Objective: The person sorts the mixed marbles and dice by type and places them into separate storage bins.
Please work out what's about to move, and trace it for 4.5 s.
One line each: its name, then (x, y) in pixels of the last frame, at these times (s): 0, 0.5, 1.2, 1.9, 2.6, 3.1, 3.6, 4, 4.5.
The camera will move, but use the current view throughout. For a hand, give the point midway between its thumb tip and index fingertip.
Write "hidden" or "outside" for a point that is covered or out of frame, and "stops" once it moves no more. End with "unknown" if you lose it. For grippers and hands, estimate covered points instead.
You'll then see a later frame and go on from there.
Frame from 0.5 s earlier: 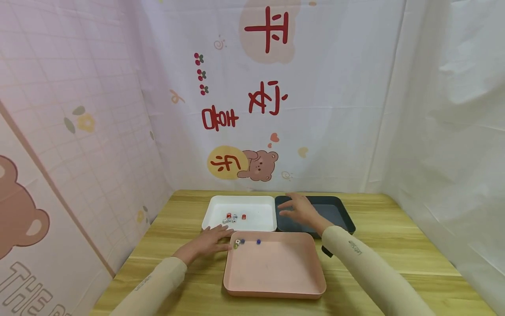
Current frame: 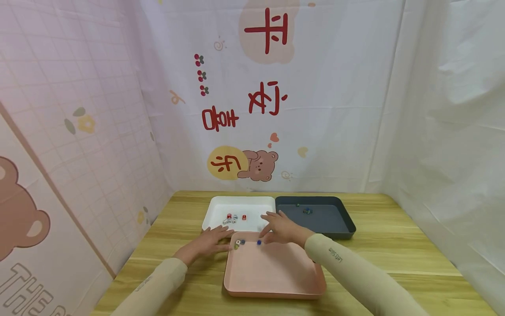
dark blue glass marble: (259, 242) (259, 242) (261, 244) (270, 222) (304, 208) (312, 214) (311, 212) hidden hidden
right hand: (263, 242) (263, 246) (263, 249) (271, 226) (304, 210) (313, 216) (313, 211) (312, 209) (296, 208)

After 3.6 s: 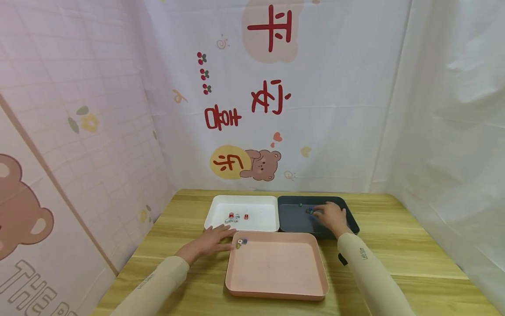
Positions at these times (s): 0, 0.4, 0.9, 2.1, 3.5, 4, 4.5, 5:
light blue glass marble: (245, 241) (245, 241) (245, 241) (245, 241) (245, 243) (249, 241) (261, 223) (278, 213)
right hand: (316, 212) (314, 210) (298, 209) (252, 237) (247, 249) (250, 245) (261, 226) (278, 215)

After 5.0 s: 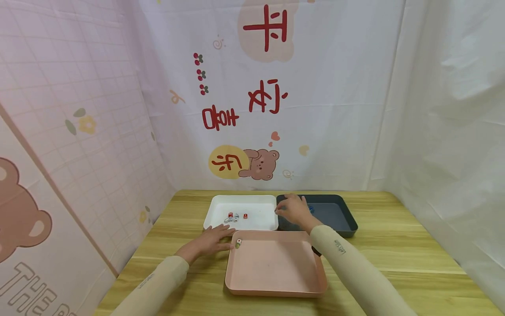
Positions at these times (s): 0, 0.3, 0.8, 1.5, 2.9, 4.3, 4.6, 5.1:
light blue glass marble: (276, 212) (285, 210) (299, 212) (308, 214) hidden (307, 210) stops
right hand: (277, 214) (286, 212) (300, 213) (309, 215) (296, 208) (239, 246) (237, 250) (236, 255)

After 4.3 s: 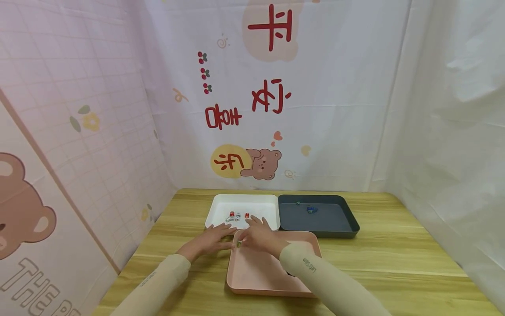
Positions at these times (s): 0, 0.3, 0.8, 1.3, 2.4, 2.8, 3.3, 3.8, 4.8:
yellow-green glass marble: (238, 245) (238, 245) (238, 248) (241, 241) (302, 207) (313, 212) stops
right hand: (241, 246) (239, 249) (237, 255) (242, 244) (303, 209) (314, 214) (317, 213) (318, 214) (311, 228)

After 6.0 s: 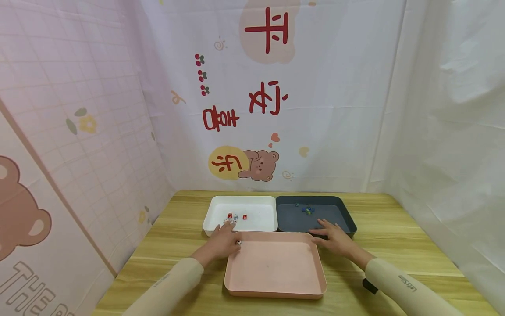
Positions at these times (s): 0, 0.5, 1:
small white die: (238, 241) (240, 244) (239, 230)
left hand: (240, 247) (238, 249) (239, 236)

